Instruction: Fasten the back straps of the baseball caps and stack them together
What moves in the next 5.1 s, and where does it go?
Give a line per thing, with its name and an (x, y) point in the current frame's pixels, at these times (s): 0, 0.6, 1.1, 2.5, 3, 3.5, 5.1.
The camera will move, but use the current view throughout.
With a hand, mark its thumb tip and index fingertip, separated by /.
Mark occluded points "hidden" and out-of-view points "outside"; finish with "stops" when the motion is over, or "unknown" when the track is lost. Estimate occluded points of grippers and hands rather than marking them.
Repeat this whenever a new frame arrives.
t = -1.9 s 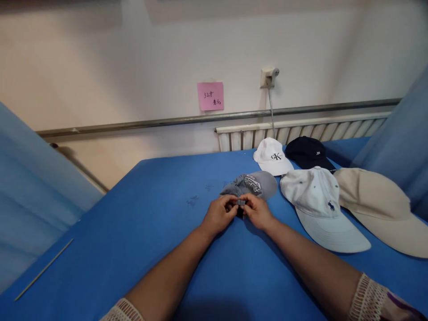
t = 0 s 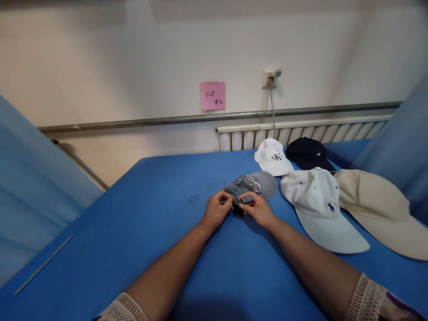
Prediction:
gray embroidered baseball cap: (249, 185) (249, 185) (249, 187) (246, 190) (234, 201) (218, 215) (169, 199)
pale blue polo baseball cap: (320, 204) (320, 204) (320, 204) (320, 204) (320, 204) (320, 204) (329, 205)
left hand: (233, 200)/(232, 202) (231, 205)/(237, 199) (221, 198)/(226, 194) (230, 198)/(232, 200) unknown
right hand: (238, 205)/(240, 201) (238, 206)/(240, 204) (237, 210)/(237, 206) (230, 222)/(227, 216) (247, 192)/(245, 189) (242, 206)/(238, 201) (278, 182)/(283, 169)

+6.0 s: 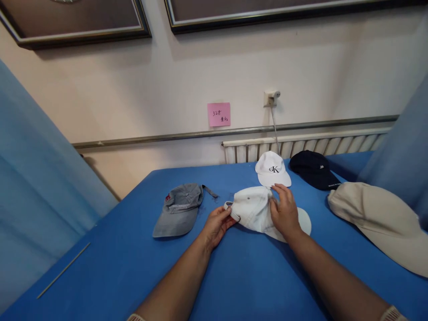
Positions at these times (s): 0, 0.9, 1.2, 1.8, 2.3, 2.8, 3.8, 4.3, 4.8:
pale blue polo baseball cap: (262, 210) (273, 213) (272, 214) (274, 214) (275, 214) (275, 216) (276, 217) (275, 216) (275, 209)
left hand: (234, 209)/(233, 208) (237, 210)/(235, 214) (237, 211)/(234, 216) (239, 218)/(238, 214) (248, 231)/(249, 225) (253, 232)/(250, 230) (237, 227)/(240, 203) (230, 216)/(233, 208) (229, 214)/(223, 200)
right hand: (271, 201)/(269, 189) (247, 222)/(244, 217) (244, 223)/(243, 219) (244, 221)/(249, 220) (247, 220)/(244, 219) (247, 224)/(244, 223) (244, 229)/(242, 217) (247, 225)/(247, 223) (255, 211)/(256, 206)

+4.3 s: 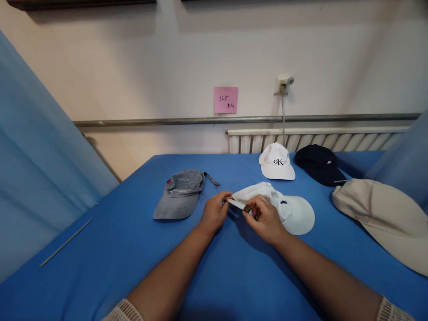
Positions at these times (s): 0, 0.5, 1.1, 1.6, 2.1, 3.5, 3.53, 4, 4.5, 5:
pale blue polo baseball cap: (278, 205) (278, 198) (247, 196) (231, 208) (228, 219) (180, 183) (178, 181) (178, 186) stops
left hand: (230, 203)/(234, 195) (229, 201)/(224, 186) (219, 188)/(229, 187) (204, 184)/(218, 181) (210, 191)/(224, 189) (161, 199)/(162, 191) (160, 198)/(161, 191) (160, 204)/(162, 196) (186, 210)/(174, 196) (256, 215)/(260, 210)
right hand: (247, 213)/(248, 210) (256, 199)/(257, 194) (268, 192)/(267, 186) (250, 201)/(247, 202) (247, 208)/(243, 209) (252, 200)/(250, 200) (252, 200)/(250, 200) (251, 201)/(249, 202) (254, 197)/(256, 195) (279, 177)/(284, 173)

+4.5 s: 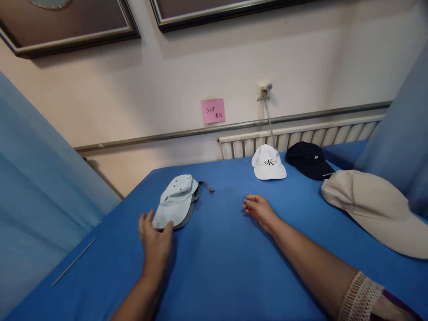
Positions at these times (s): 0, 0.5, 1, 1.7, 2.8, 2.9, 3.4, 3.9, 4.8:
white CK baseball cap: (268, 162) (268, 162) (274, 166) (253, 188) (262, 191) stops
left hand: (181, 219)/(168, 207) (248, 217)/(251, 212) (241, 208)/(243, 204) (224, 197)/(227, 196) (244, 215)/(246, 204) (243, 215)/(245, 203) (250, 218)/(250, 210) (250, 216)/(248, 215) (236, 210)/(240, 201)
right hand: (246, 200)/(248, 198) (269, 178)/(274, 174) (281, 181)/(285, 178) (287, 189)/(288, 185) (249, 213)/(251, 214) (249, 211)/(251, 215) (250, 206)/(253, 211) (249, 208)/(252, 214) (249, 215)/(246, 215)

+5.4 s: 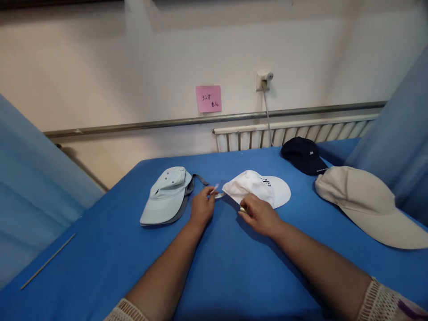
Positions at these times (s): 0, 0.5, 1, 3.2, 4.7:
white CK baseball cap: (256, 187) (248, 195) (247, 167) (166, 188) (166, 188)
beige baseball cap: (363, 200) (363, 200) (363, 200) (363, 200) (257, 193)
left hand: (214, 195)/(217, 189) (228, 202)/(226, 195) (213, 191)/(203, 181) (249, 215)/(241, 220) (225, 202)/(222, 193)
right hand: (241, 215)/(241, 211) (276, 181)/(281, 180) (270, 183)/(269, 175) outside (238, 216)/(233, 201)

